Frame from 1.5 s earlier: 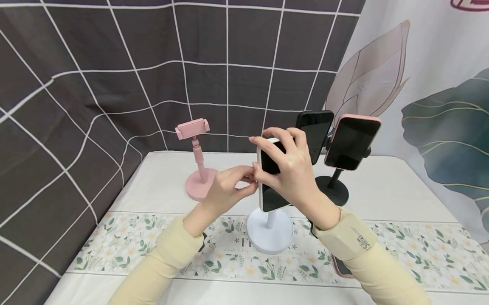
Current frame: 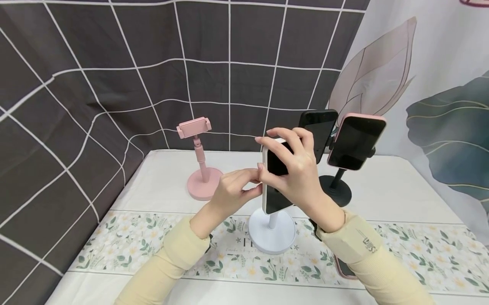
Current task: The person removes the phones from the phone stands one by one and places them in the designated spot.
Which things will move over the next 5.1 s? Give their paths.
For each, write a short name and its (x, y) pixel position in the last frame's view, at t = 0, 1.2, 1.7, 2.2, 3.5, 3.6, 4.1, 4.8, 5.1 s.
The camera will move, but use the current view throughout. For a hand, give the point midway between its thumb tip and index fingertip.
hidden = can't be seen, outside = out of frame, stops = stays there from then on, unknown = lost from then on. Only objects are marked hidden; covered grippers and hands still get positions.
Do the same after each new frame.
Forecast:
white-cased phone: (277, 177) (289, 196) (318, 191) (345, 199) (387, 237) (388, 237) (392, 244) (389, 246) (388, 246)
white phone stand: (273, 218) (275, 206) stops
right hand: (264, 150) (290, 173) (334, 171) (343, 170) (370, 210) (371, 210) (373, 217) (369, 220) (368, 221)

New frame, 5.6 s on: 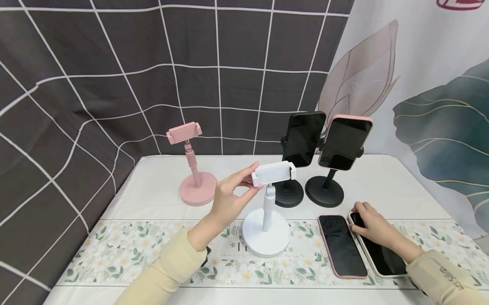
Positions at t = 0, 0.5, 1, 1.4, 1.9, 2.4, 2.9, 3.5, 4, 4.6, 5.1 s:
white phone stand: (268, 210) (267, 210) (268, 211) (268, 210) (252, 177) (242, 164) (238, 163) stops
left hand: (263, 177) (263, 176) (270, 181) (277, 185) (258, 159) (247, 146) (241, 144) (237, 142) (263, 152) (298, 138) (295, 139)
right hand: (356, 221) (356, 222) (356, 218) (358, 216) (358, 214) (355, 211) (354, 206) (334, 198) (319, 170) (312, 159) (312, 160)

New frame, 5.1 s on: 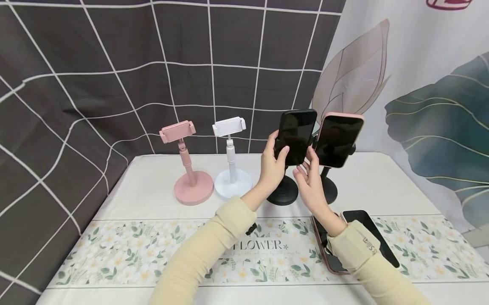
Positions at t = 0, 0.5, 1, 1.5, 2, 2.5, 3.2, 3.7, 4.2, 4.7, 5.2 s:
black phone: (295, 137) (288, 142) (280, 148) (267, 165) (266, 176) stops
black phone stand: (284, 180) (279, 182) (272, 190) (267, 205) (262, 212) stops
left hand: (289, 137) (282, 142) (273, 147) (261, 165) (259, 176) (263, 176) (260, 173) (261, 174) (252, 173) (251, 175) (249, 178)
right hand: (306, 158) (306, 146) (301, 149) (290, 165) (288, 176) (292, 176) (290, 174) (293, 154) (248, 149) (249, 153) (252, 154)

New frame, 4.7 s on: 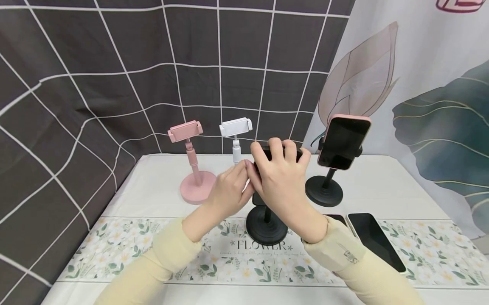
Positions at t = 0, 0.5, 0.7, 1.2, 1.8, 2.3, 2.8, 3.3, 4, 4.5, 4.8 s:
black phone: (276, 175) (276, 176) (276, 175) (275, 175) (276, 175) (276, 177) (277, 179) (276, 180) (278, 182) (281, 187) (285, 195)
right hand: (256, 152) (259, 153) (260, 153) (264, 156) (266, 157) (268, 160) (269, 163) (270, 163) (269, 166) (272, 173) (279, 193)

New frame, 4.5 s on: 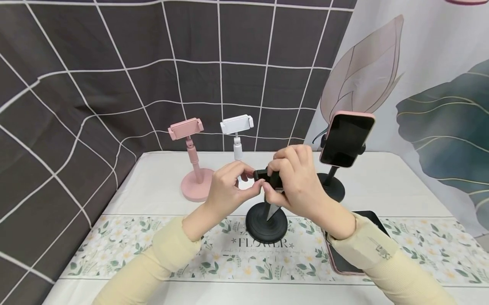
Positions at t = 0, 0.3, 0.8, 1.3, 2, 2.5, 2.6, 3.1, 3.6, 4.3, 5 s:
black phone: (283, 186) (287, 195) (309, 203) (355, 193) hidden (422, 236) (423, 238) (423, 246) (415, 249) (412, 239) (412, 239)
left hand: (260, 179) (261, 180) (261, 181) (260, 183) (259, 184) (259, 184) (259, 184) (259, 184) (268, 181) (276, 183) (277, 186)
right hand: (274, 172) (281, 193) (310, 195) (358, 176) (384, 187) (395, 207) (396, 210) (392, 215) (388, 216) stops

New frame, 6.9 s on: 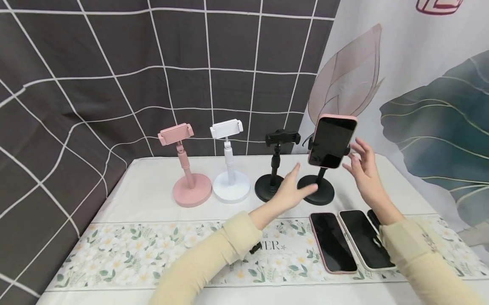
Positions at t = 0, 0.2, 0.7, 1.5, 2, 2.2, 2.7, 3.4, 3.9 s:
pink-cased phone: (332, 141) (333, 141) (332, 141) (318, 158) (281, 174) (271, 176) (261, 180) (260, 177) (260, 175)
black phone stand: (320, 176) (321, 176) (319, 176) (299, 197) (270, 210) (264, 211) (259, 213) (254, 220) (252, 220)
left hand: (309, 167) (313, 153) (313, 148) (294, 164) (257, 183) (250, 187) (243, 191) stops
right hand: (358, 148) (352, 137) (350, 137) (338, 155) (300, 173) (290, 176) (279, 180) (242, 165) (238, 162)

